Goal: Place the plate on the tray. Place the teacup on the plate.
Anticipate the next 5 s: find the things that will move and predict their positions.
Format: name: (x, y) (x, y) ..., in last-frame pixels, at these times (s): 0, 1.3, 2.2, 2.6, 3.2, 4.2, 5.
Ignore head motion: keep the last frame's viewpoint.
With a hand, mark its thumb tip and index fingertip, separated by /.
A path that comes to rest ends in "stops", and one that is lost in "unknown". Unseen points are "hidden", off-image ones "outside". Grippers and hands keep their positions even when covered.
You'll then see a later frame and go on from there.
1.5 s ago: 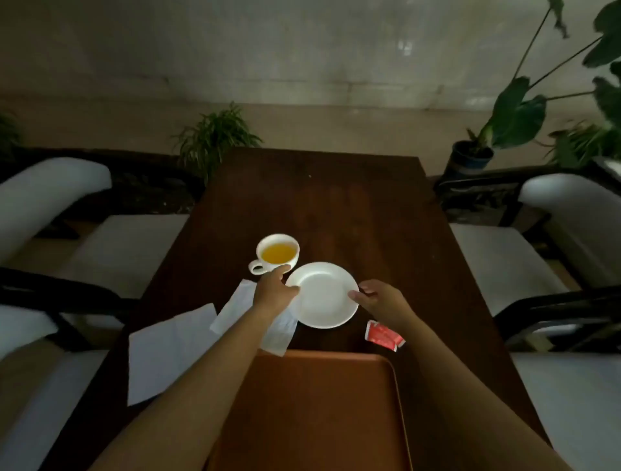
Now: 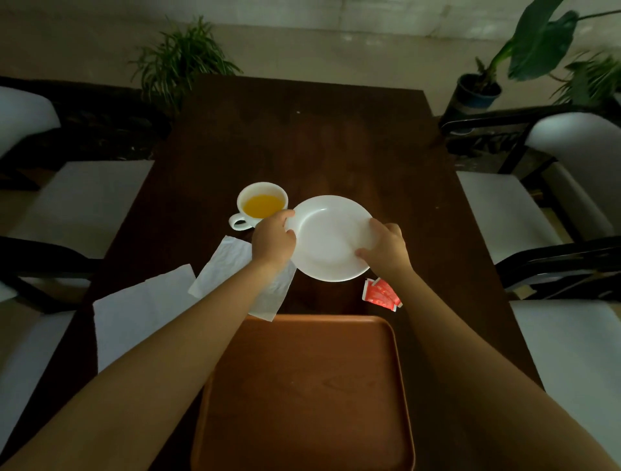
white round plate: (331, 238) (260, 401) stops
white teacup with tea: (262, 206) (262, 206) (262, 206) (262, 206) (262, 206) (257, 242) (260, 397)
left hand: (286, 229)/(291, 209) (213, 410)/(208, 384) (206, 329)/(178, 297) (231, 242)/(202, 196) (254, 229)/(240, 188) (235, 262)/(235, 227) (242, 443)/(232, 369)
right hand: (359, 249)/(369, 220) (292, 409)/(302, 352) (297, 322)/(314, 286) (269, 251)/(299, 215) (256, 230)/(280, 199) (266, 274)/(275, 230) (275, 441)/(275, 362)

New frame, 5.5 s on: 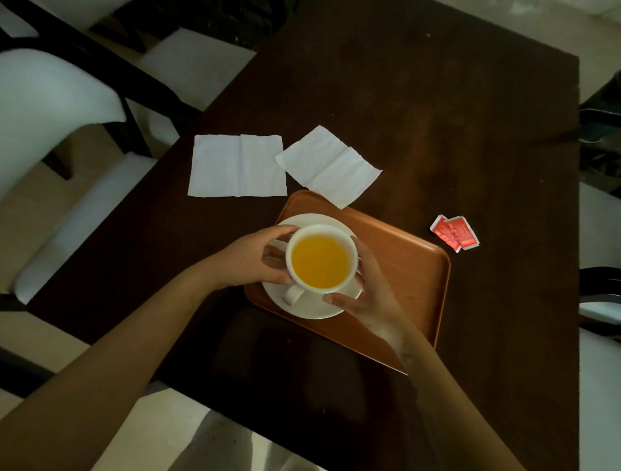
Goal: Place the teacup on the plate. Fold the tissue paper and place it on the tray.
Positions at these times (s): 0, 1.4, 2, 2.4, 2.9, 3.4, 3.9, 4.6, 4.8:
white tissue paper: (328, 166) (333, 167) (329, 163) (331, 159) (309, 148) (309, 145) (315, 122) (417, 212) (420, 275)
left hand: (298, 280)/(305, 229) (312, 155)/(319, 151) (310, 162)/(315, 150) (309, 166)/(317, 148) (292, 134)/(296, 118) (304, 172)/(314, 154) (323, 154)/(313, 138) (393, 209)/(400, 199) (401, 274)/(400, 246)
right hand: (320, 296)/(342, 239) (371, 174)/(382, 173) (371, 170)/(370, 174) (371, 144)/(377, 138) (320, 128)/(333, 122) (325, 148)/(346, 151) (322, 124)/(317, 130) (439, 187)/(438, 182) (442, 241)/(444, 228)

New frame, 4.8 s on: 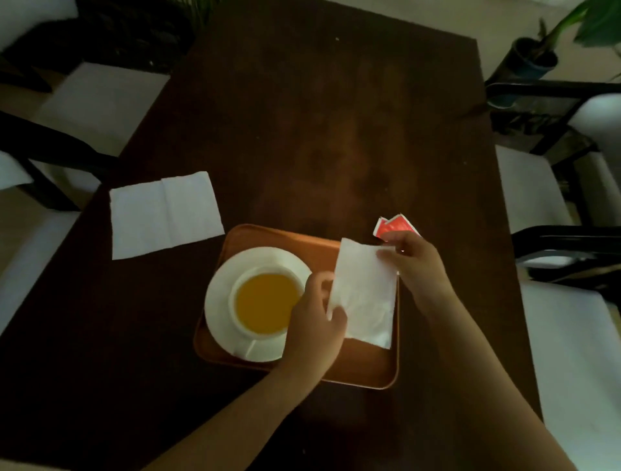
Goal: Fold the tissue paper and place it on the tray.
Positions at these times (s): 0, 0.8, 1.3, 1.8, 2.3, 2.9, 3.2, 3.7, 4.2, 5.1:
white tissue paper: (364, 292) (358, 310) (349, 293) stops
white tissue paper: (166, 215) (166, 215) (166, 215) (166, 215) (169, 212) (150, 208) (123, 216) (139, 217) (150, 197) (363, 304)
left hand: (345, 297)/(339, 268) (348, 335)/(340, 304) (304, 232)/(296, 202) (163, 224)/(159, 204) (158, 229)/(150, 201) (144, 226)/(138, 194) (100, 218)/(93, 193) (132, 231)/(132, 209) (139, 184)/(146, 176) (345, 315)/(335, 282)
right hand: (380, 250)/(380, 237) (373, 258)/(365, 248) (317, 216)/(323, 189) (227, 187)/(242, 185) (211, 204)/(224, 200) (165, 190)/(160, 171) (123, 200)/(119, 192) (157, 219)/(168, 204) (140, 206)/(144, 205) (383, 270)/(385, 265)

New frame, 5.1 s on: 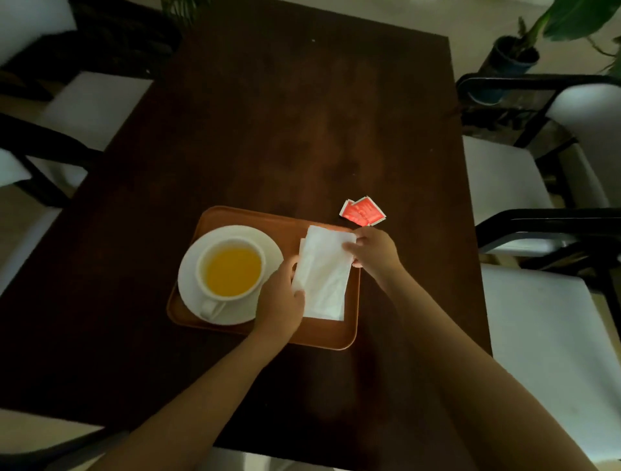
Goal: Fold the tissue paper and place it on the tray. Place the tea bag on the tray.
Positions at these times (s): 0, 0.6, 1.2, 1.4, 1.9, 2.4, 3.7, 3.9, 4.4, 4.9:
red tea bag packet: (352, 214) (352, 214) (352, 214) (352, 214) (358, 216) (360, 213) (319, 241) (319, 246) (338, 254) (308, 270)
red tea bag packet: (369, 211) (369, 211) (369, 211) (369, 211) (369, 210) (391, 214) (357, 213) (361, 212) (375, 236) (330, 258)
left hand: (305, 281)/(297, 253) (305, 297)/(300, 272) (346, 271)/(341, 248) (355, 230)/(356, 210) (350, 217)/(356, 188) (354, 217)/(356, 209) (316, 242)/(318, 227) (314, 247)/(318, 232) (335, 255)/(341, 238) (316, 253)/(324, 245)
right hand: (345, 243)/(348, 240) (333, 251)/(337, 238) (375, 239)/(381, 223) (382, 229)/(391, 207) (375, 222)/(378, 209) (403, 222)/(401, 218) (361, 223)/(363, 204) (366, 215)/(366, 207) (397, 234)/(382, 232) (343, 272)/(344, 265)

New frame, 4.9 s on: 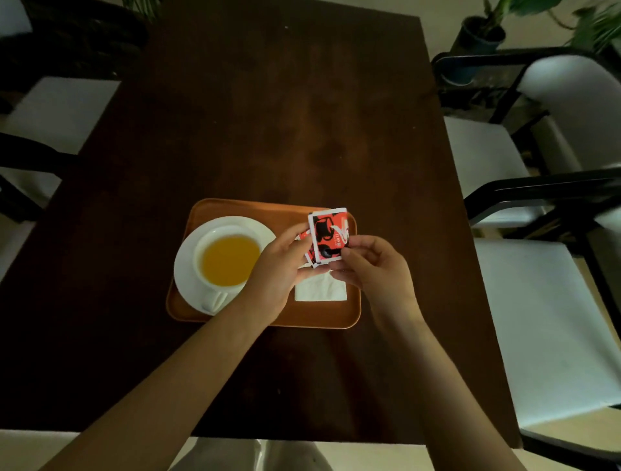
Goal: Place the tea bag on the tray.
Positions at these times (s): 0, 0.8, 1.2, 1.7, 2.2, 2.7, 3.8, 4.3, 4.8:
white tissue paper: (320, 279) (320, 279) (320, 279) (320, 279) (320, 279) (324, 252) stops
red tea bag packet: (330, 235) (304, 284) (314, 307) (322, 308) stops
left hand: (316, 232)/(323, 222) (299, 262)/(314, 257) (306, 288)/(313, 284) (311, 300)/(312, 286) (311, 290)/(312, 272) (321, 299)/(329, 284) (306, 318)/(308, 288) (307, 300)/(305, 273) (320, 299)/(314, 275)
right hand: (344, 248)/(344, 241) (335, 270)/(331, 260) (337, 293)/(335, 284) (340, 296)/(339, 287) (348, 260)/(344, 246) (330, 260)/(324, 240) (340, 308)/(337, 289) (350, 282)/(344, 266) (343, 270)/(337, 259)

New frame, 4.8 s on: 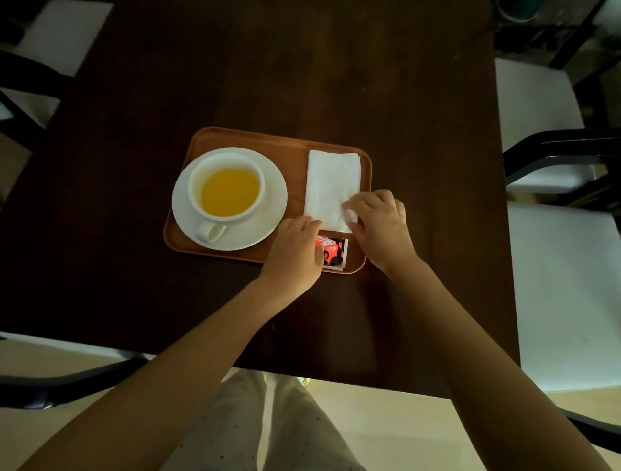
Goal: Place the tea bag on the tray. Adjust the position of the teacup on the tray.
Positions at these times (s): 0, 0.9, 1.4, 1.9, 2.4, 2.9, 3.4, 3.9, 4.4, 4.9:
white teacup with tea: (227, 189) (229, 190) (231, 186) (232, 182) (235, 189) (239, 189) (249, 194) (250, 194) (250, 194) (259, 188)
left hand: (323, 241)/(319, 217) (247, 224)/(180, 179) (233, 221)/(206, 164) (212, 211)/(226, 139) (208, 213)/(234, 152) (172, 179)/(180, 119) (189, 184)/(192, 166) (196, 175)/(201, 158) (209, 168)/(216, 152) (215, 164)/(221, 148)
right hand: (352, 214)/(346, 203) (256, 218)/(245, 162) (239, 221)/(248, 164) (215, 216)/(266, 176) (211, 220)/(266, 184) (254, 221)/(277, 194) (269, 216)/(283, 199) (273, 214)/(284, 196) (265, 213)/(283, 194) (277, 206)/(290, 187)

